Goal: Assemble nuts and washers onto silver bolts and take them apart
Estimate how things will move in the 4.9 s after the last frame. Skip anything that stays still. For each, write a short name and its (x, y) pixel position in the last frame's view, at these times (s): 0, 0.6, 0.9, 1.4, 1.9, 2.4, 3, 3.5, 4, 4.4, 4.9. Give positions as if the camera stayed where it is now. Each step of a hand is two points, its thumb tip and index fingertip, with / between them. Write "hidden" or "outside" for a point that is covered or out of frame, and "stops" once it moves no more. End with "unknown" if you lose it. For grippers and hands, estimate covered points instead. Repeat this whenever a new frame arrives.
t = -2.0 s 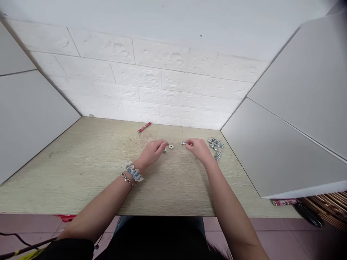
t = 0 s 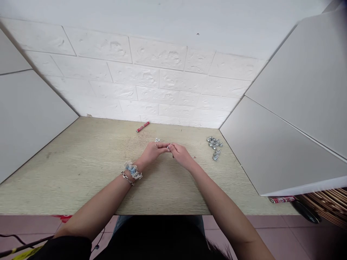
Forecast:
right hand: (170, 145)/(167, 151) (172, 141)/(171, 150) (172, 142)/(172, 151) (172, 142)/(170, 150) (173, 147)/(169, 148) (173, 144)/(172, 148) (173, 143)/(172, 147) (173, 147)/(174, 140) (174, 151)/(175, 143) (172, 145)/(171, 148) (173, 141)/(171, 152)

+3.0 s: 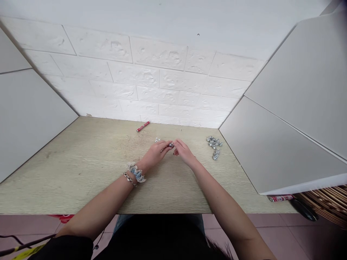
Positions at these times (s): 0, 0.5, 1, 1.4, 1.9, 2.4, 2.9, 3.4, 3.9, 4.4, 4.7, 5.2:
right hand: (173, 142)/(172, 146) (173, 146)/(174, 140) (174, 151)/(175, 142) (172, 144)/(171, 148) (173, 141)/(172, 151) (174, 139)/(171, 149) (173, 145)/(175, 142) (171, 145)/(172, 145) (174, 140)/(177, 153) (177, 138)/(176, 152) (173, 141)/(173, 148) (174, 140)/(178, 153)

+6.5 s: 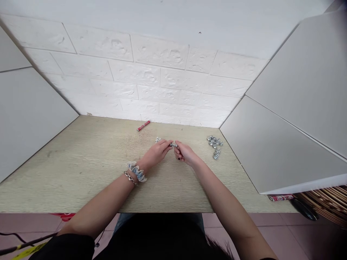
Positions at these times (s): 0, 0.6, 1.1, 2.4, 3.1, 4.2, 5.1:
silver bolt: (173, 144) (170, 142) (170, 141) (170, 141) (171, 141) (168, 138) (166, 136)
left hand: (171, 148)/(174, 142) (169, 144)/(171, 139) (169, 144)/(171, 139) (169, 144)/(171, 139) (168, 144)/(171, 138) (166, 142)/(168, 136) (166, 138)/(169, 137)
right hand: (175, 140)/(178, 152) (173, 142)/(173, 145) (173, 145)/(175, 141) (174, 139)/(173, 145) (172, 144)/(176, 136) (178, 138)/(179, 139) (175, 139)/(177, 140)

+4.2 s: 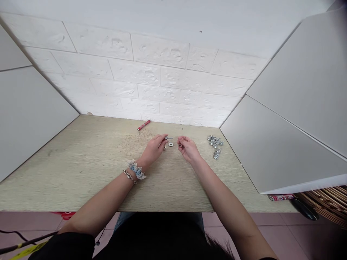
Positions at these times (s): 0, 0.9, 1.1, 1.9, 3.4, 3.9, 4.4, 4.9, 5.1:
silver bolt: (169, 138) (167, 136) (167, 137) (166, 136) (159, 132) stops
small silver nut: (178, 139) hidden hidden hidden (164, 147) stops
left hand: (167, 141)/(169, 135) (166, 138)/(169, 137) (166, 139)/(169, 138) (163, 138)/(167, 137) (158, 133)/(160, 133) (158, 133)/(160, 133) stops
right hand: (178, 137)/(180, 139) (176, 139)/(177, 139) (174, 141)/(175, 140) (172, 144)/(170, 137) (165, 149)/(163, 147) (165, 149)/(163, 147) (165, 149)/(163, 146) (164, 150)/(163, 148) (165, 150)/(163, 149)

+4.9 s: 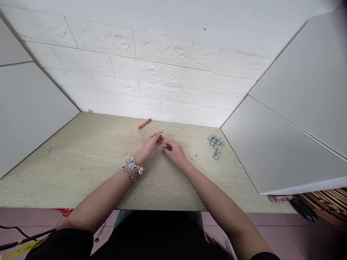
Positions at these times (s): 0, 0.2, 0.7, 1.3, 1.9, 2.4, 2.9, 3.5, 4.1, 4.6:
silver bolt: (161, 132) (162, 132) (162, 132) (162, 133) (162, 133) (163, 133) (166, 135) (171, 142) stops
flat silver washer: hidden hidden hidden hidden hidden hidden (164, 136) (170, 142) stops
left hand: (161, 133)/(163, 134) (162, 133)/(163, 134) (162, 133)/(163, 135) (163, 134)/(163, 135) (163, 134)/(164, 135) (163, 134)/(164, 135) (165, 136)/(167, 138) (168, 141)/(170, 145) stops
right hand: (165, 149)/(163, 147) (165, 149)/(164, 148) (165, 148)/(163, 146) (165, 148)/(162, 145) (165, 149)/(162, 145) (166, 149)/(163, 147) (168, 143)/(169, 136) (169, 145)/(168, 141) stops

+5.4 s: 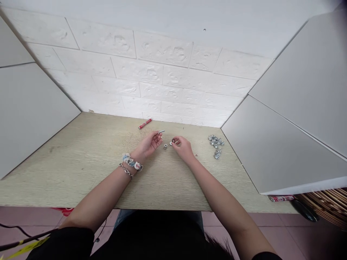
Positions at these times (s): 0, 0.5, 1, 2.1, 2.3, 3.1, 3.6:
silver bolt: (162, 132) (142, 122) (149, 129) (157, 138) (156, 139) hidden hidden
left hand: (159, 132)/(159, 133) (142, 125)/(143, 121) (154, 129)/(155, 131) (158, 140)/(159, 142) (156, 140)/(159, 142) (153, 134)/(156, 132) (161, 135)/(164, 132)
right hand: (172, 143)/(172, 140) (170, 144)/(172, 144) (170, 144)/(171, 143) (188, 137)/(186, 137) (203, 136)/(201, 136) unknown

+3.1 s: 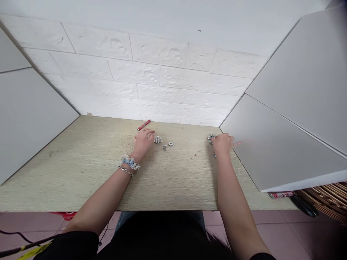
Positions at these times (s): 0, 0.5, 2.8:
silver bolt with nut and washer: hidden (191, 135) (170, 143)
left hand: (152, 135)/(156, 133) (160, 136)/(163, 133) (170, 142)/(171, 147)

